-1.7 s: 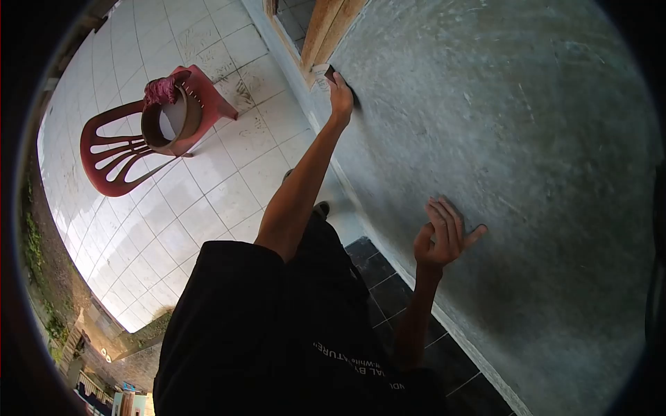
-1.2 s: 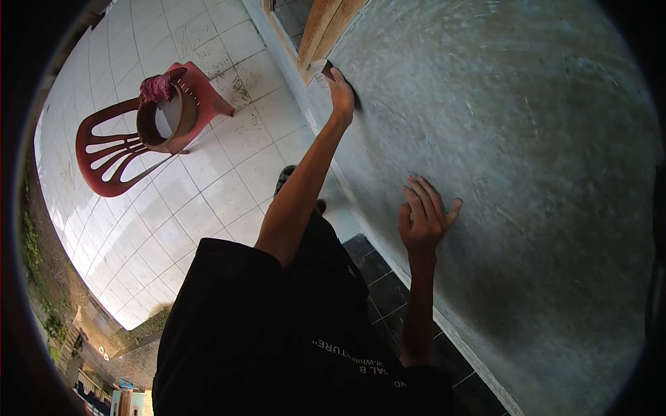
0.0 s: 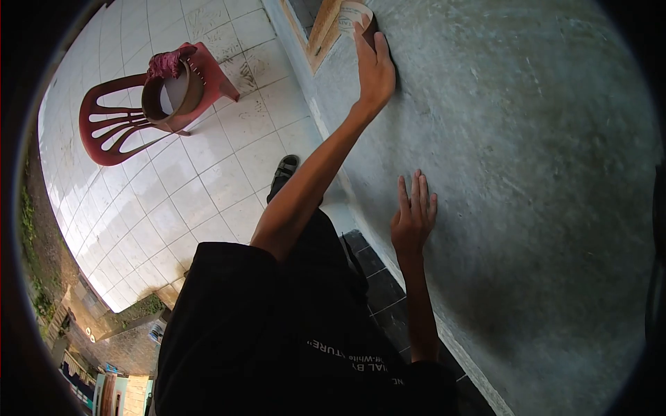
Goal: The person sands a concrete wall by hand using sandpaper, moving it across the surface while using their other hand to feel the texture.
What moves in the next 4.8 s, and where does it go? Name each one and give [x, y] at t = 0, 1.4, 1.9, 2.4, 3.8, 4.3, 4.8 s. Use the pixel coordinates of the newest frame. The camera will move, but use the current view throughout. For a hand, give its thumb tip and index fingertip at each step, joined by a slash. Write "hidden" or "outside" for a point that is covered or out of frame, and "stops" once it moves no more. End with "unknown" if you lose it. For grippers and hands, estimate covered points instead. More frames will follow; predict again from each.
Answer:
sheet of sandpaper: [357, 22] [372, 6] [413, 119] [423, 151] [454, 236] [433, 139] [453, 161]
left hand: [381, 38]/[362, 25] [402, 27]/[379, 2] [433, 155]/[420, 118] [441, 185]/[430, 149] [459, 261]/[461, 234] [451, 171]/[439, 135] [466, 194]/[462, 158]
right hand: [406, 205]/[401, 181] [516, 313]/[533, 302] [514, 317]/[531, 298] [499, 324]/[512, 308] [489, 351]/[504, 347] stops

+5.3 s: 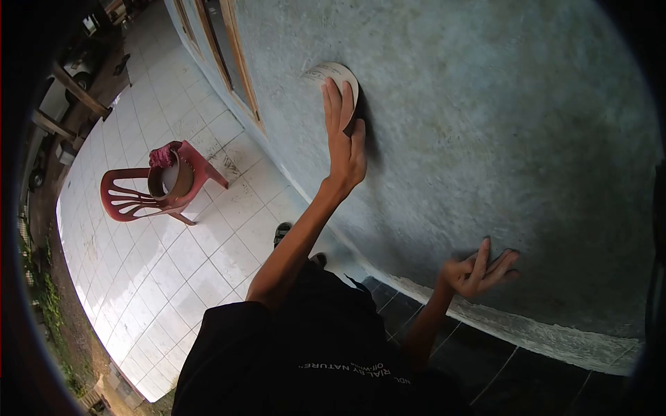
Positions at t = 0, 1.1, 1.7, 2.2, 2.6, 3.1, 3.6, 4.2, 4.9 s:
sheet of sandpaper: [337, 87] [356, 73] [379, 26] [368, 26] [370, 31] [359, 40] [356, 19] [366, 76] [451, 114]
left hand: [357, 121]/[347, 81] [367, 110]/[369, 61] [387, 73]/[390, 12] [375, 75]/[379, 17] [373, 78]/[378, 18] [357, 79]/[371, 29] [348, 54]/[363, 4] [351, 110]/[372, 66] [369, 93]/[408, 81]
right hand: [484, 264]/[487, 239] [473, 261]/[485, 239] [472, 179]/[514, 174] [488, 179]/[522, 169] [491, 181]/[525, 168] [468, 149]/[505, 137] [472, 158]/[508, 142] [447, 149]/[490, 151] [417, 104]/[465, 93]

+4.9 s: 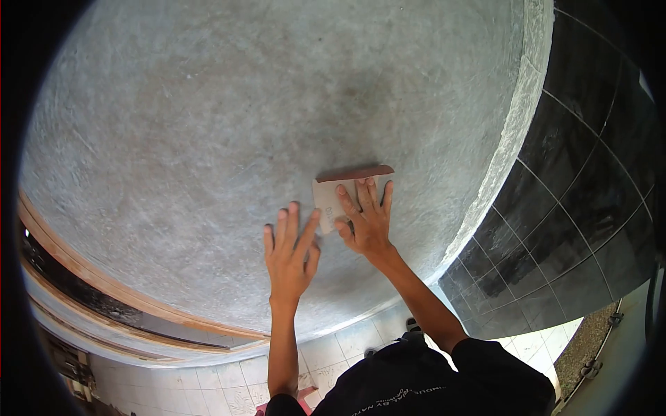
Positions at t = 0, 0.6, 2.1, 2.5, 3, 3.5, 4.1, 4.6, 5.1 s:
sheet of sandpaper: [352, 198] [406, 187] [425, 215] [462, 192] [484, 161] [497, 139] [515, 95] [515, 83] [511, 89]
left hand: [317, 242]/[320, 215] [292, 246]/[259, 229] [298, 245]/[268, 229] unknown
right hand: [339, 216]/[341, 183] [373, 209]/[404, 182] [391, 235]/[415, 216] [432, 205]/[453, 194] [456, 174]/[480, 161] [470, 155]/[493, 139] [490, 114]/[510, 93] [491, 108]/[512, 79] [488, 115]/[507, 87]

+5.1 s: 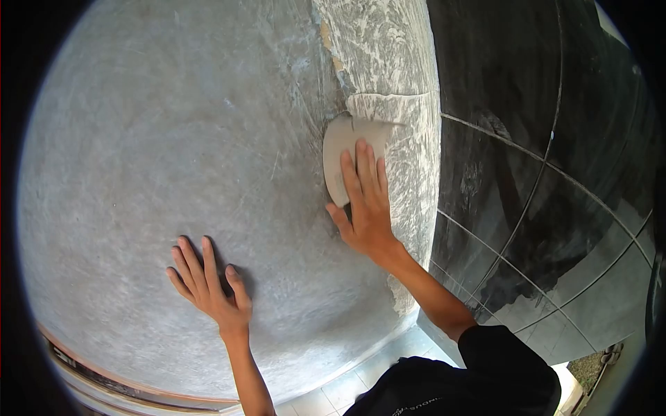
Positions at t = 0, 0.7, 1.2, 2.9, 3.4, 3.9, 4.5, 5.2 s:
sheet of sandpaper: [356, 154] [340, 137] [309, 70] hidden [316, 60] [336, 111] [335, 79] [327, 136]
right hand: [324, 209]/[344, 157] [307, 194]/[328, 137] [283, 136]/[293, 69] unknown

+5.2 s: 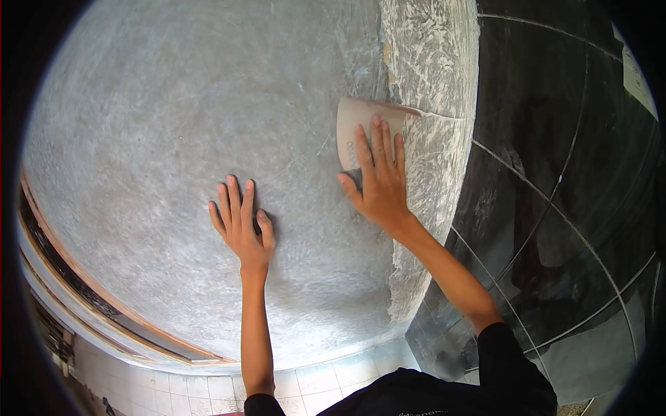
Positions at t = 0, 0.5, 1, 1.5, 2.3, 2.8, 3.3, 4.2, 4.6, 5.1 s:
sheet of sandpaper: [370, 133] [366, 146] [363, 159] [355, 173] [354, 138] [332, 140] [318, 110] [289, 17] [262, 19] outside
left hand: [256, 209]/[248, 180] [256, 209]/[248, 180] [256, 209]/[247, 181] [255, 210]/[247, 181] [256, 212]/[250, 182] [257, 215]/[250, 185] [256, 220]/[247, 189] [208, 197]/[194, 162] unknown

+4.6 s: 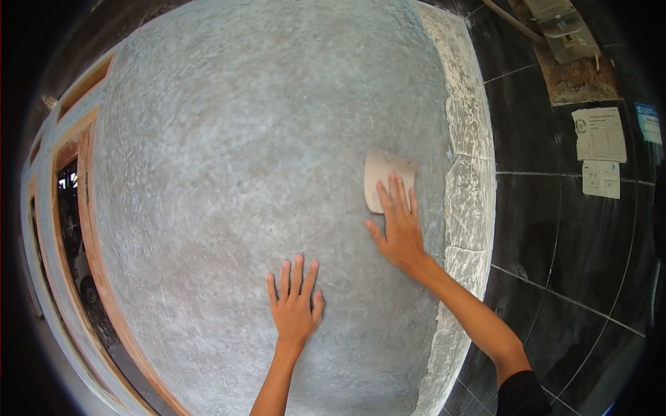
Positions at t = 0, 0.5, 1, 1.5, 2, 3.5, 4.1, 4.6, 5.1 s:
sheet of sandpaper: [389, 181] [392, 167] [403, 157] [413, 147] [396, 159] [390, 147] [398, 141] [389, 146] [381, 152]
right hand: [367, 221]/[383, 181] [376, 203]/[388, 165] unknown

